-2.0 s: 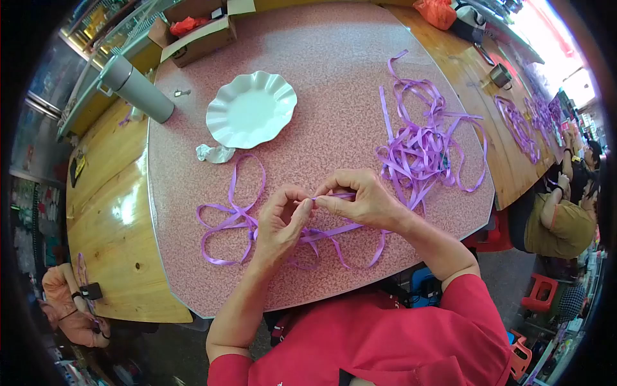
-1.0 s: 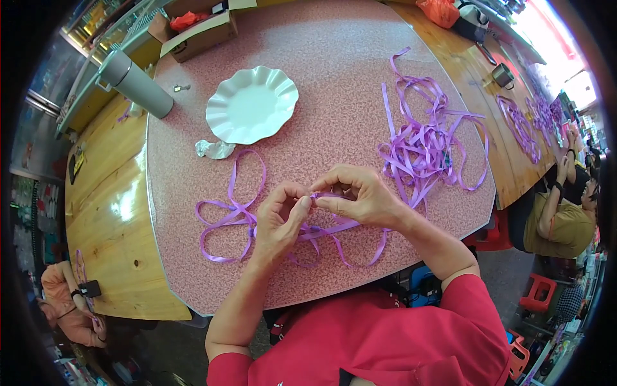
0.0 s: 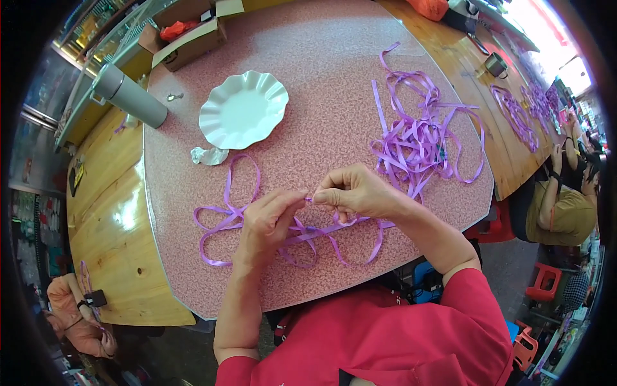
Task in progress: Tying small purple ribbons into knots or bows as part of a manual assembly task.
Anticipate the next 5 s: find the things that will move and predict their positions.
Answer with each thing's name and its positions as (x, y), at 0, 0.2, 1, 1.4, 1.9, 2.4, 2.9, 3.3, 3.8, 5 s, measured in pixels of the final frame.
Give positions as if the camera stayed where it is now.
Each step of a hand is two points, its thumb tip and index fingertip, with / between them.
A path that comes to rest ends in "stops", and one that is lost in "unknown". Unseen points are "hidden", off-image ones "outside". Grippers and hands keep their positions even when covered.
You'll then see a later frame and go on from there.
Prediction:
purple ribbon with clasp: (310, 198) (308, 196) (307, 198) (306, 192) (305, 197) (305, 198) (307, 199) (307, 204) (308, 205) (307, 211)
left hand: (301, 205)/(304, 192) (302, 201)/(298, 181) (289, 199)/(283, 188) (300, 200)/(295, 193) (300, 203)/(296, 199) stops

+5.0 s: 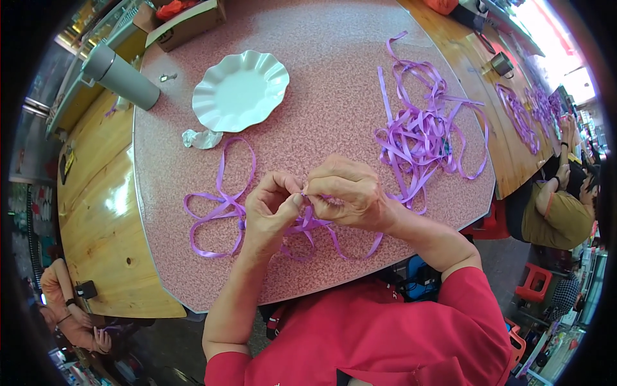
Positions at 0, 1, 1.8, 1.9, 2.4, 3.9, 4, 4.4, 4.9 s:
purple ribbon with clasp: (306, 201) (307, 195) (308, 196) (308, 196) (305, 190) (304, 184) (303, 184) (303, 184) (303, 193)
right hand: (312, 196)/(310, 189) (315, 192)/(314, 185) (316, 189)/(316, 183) (315, 189)/(315, 183) (317, 177)/(306, 173) (314, 186)/(313, 176) (314, 186)/(313, 176) (313, 188)/(312, 176) (311, 194)/(311, 185)

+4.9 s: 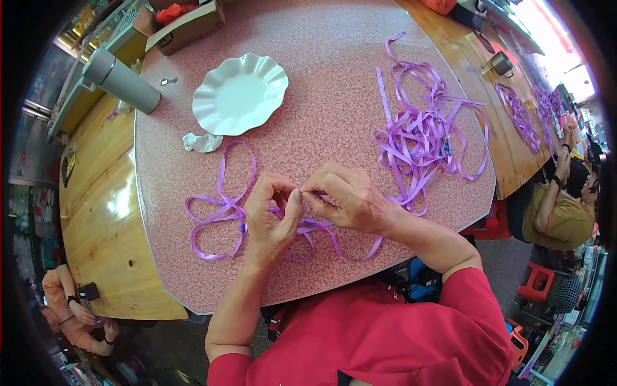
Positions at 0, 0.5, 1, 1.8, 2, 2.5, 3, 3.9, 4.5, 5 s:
purple ribbon with clasp: (303, 196) (302, 188) (303, 188) (326, 190) (325, 191) (324, 187) (324, 190) (324, 190) (322, 189) (296, 195)
left hand: (297, 193)/(292, 192) (300, 194)/(294, 190) (300, 191)/(296, 187) (304, 194)/(298, 190) (303, 196)/(296, 192) (299, 195)/(291, 192) (301, 197)/(295, 191) (297, 193)/(297, 188) (289, 189)/(290, 184) (281, 190)/(281, 201)

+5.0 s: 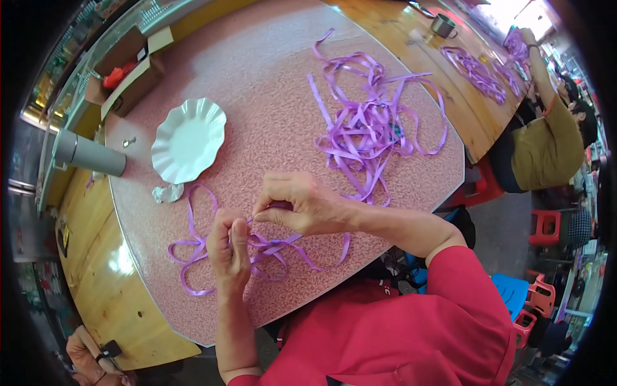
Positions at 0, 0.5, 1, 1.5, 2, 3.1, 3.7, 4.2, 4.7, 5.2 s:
purple ribbon with clasp: (253, 222) (291, 200) (286, 204) (285, 243) (247, 229) (276, 204) (307, 188) (275, 181) (290, 214) (270, 206)
left hand: (239, 220)/(243, 229) (206, 250)/(208, 256) (255, 237)/(240, 212) (266, 243)/(266, 235) (155, 272)/(160, 276) (237, 263)/(251, 251) (247, 196)/(272, 169) (142, 241)/(144, 222) (189, 219)/(198, 195) (264, 214)/(261, 213)
right hand: (262, 219)/(262, 213) (294, 158)/(290, 148) (312, 206)/(311, 198) (291, 236)/(287, 228) (309, 205)/(306, 201) (355, 175)/(341, 161) (367, 175)/(353, 169) (447, 118)/(437, 109) (404, 99)/(391, 84) (264, 218)/(250, 205)

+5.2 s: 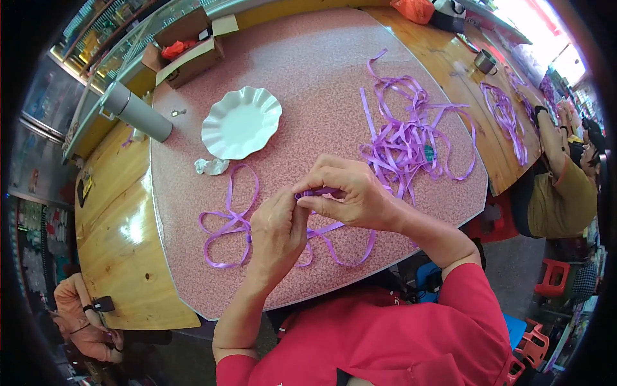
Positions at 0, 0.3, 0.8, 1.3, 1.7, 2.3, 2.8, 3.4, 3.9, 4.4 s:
purple ribbon with clasp: (313, 193) (321, 180) (322, 207) (321, 207) (320, 208) (318, 208) (313, 208) (313, 212) (322, 209) (308, 210)
left hand: (305, 201)/(302, 199) (307, 197)/(304, 186) (296, 195)/(297, 190) (302, 201)/(301, 192) (304, 201)/(301, 195) (304, 204)/(301, 199) (302, 205)/(299, 201) (305, 210)/(301, 208) (297, 200)/(292, 195) (301, 202)/(298, 198)
right hand: (307, 201)/(297, 187) (311, 192)/(306, 181) (314, 188)/(302, 175) (313, 192)/(303, 186) (312, 193)/(304, 188) (315, 199)/(308, 191) (313, 201)/(305, 193) (316, 210)/(308, 203) (310, 196)/(301, 186) (311, 200)/(304, 194)

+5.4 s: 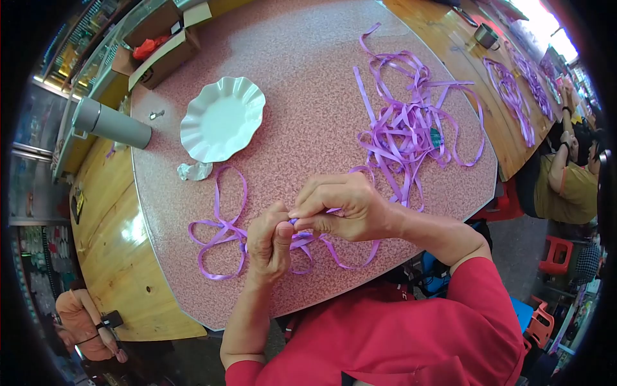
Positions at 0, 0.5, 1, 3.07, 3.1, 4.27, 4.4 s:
purple ribbon with clasp: (297, 224) (296, 220) (305, 211) hidden hidden hidden hidden
plain purple ribbon strip: hidden hidden hidden (383, 144) (381, 140) (320, 122) (314, 129)
left hand: (291, 223)/(291, 223) (281, 215)/(296, 220) (203, 223)/(221, 237) (254, 226)/(254, 201) (262, 224)/(263, 199) (304, 163)/(321, 151) (267, 172)/(290, 168)
right hand: (302, 227)/(297, 216) (303, 227)/(295, 212) (359, 105)/(347, 92) (384, 148)/(388, 138) (385, 145)/(389, 136) (352, 105)/(348, 95) (384, 95)/(379, 86)

